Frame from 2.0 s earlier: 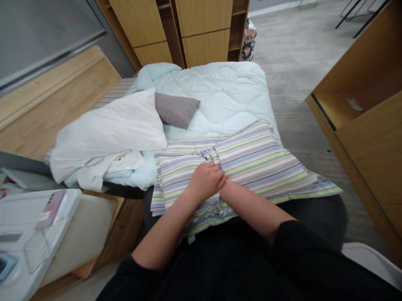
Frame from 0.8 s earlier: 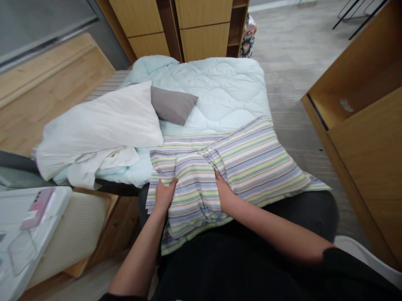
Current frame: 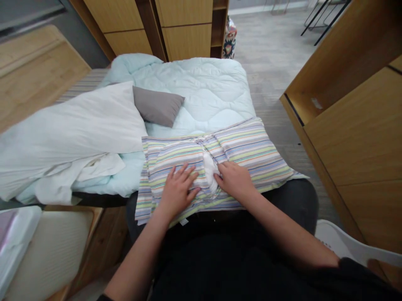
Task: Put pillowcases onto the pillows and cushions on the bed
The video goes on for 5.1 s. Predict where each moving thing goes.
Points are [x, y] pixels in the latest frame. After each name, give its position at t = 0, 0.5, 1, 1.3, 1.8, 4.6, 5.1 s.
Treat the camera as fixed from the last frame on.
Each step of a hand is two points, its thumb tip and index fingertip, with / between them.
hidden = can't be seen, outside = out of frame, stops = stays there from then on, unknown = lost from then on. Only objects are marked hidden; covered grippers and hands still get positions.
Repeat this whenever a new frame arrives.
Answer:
pillow in striped pillowcase: [215, 166] [213, 166] [214, 165] [214, 165] [214, 164] [167, 178] [209, 161]
left hand: [195, 186]/[195, 175] [203, 168]/[194, 165] [204, 171]/[201, 174] [205, 169]/[206, 169] [204, 196]/[208, 190] unknown
right hand: [218, 174]/[222, 172] [214, 171]/[218, 165] [218, 176]/[221, 174] [211, 178]/[210, 177] [209, 184]/[205, 174] [275, 146]/[258, 149] [312, 133]/[298, 128]

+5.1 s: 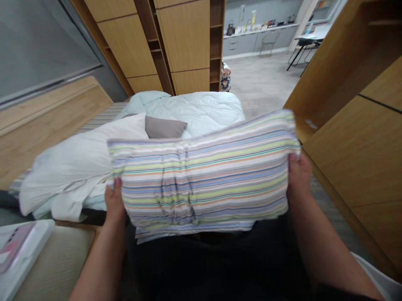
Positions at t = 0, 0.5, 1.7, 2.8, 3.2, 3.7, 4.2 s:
pillow in striped pillowcase: [204, 177] [209, 183] [207, 184] [207, 184] [206, 184] [209, 181] [210, 119]
right hand: [287, 153]/[279, 149] [279, 178]/[279, 178] unknown

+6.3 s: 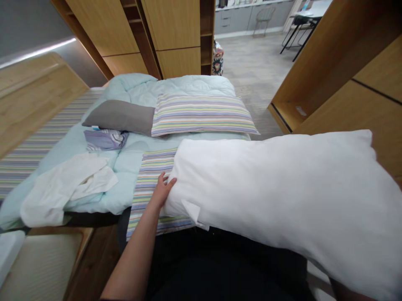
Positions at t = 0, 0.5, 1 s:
large white pillow: [280, 191] [294, 219] [289, 225]
left hand: [176, 180]/[168, 175] [206, 184]/[204, 178] [220, 175]/[219, 167]

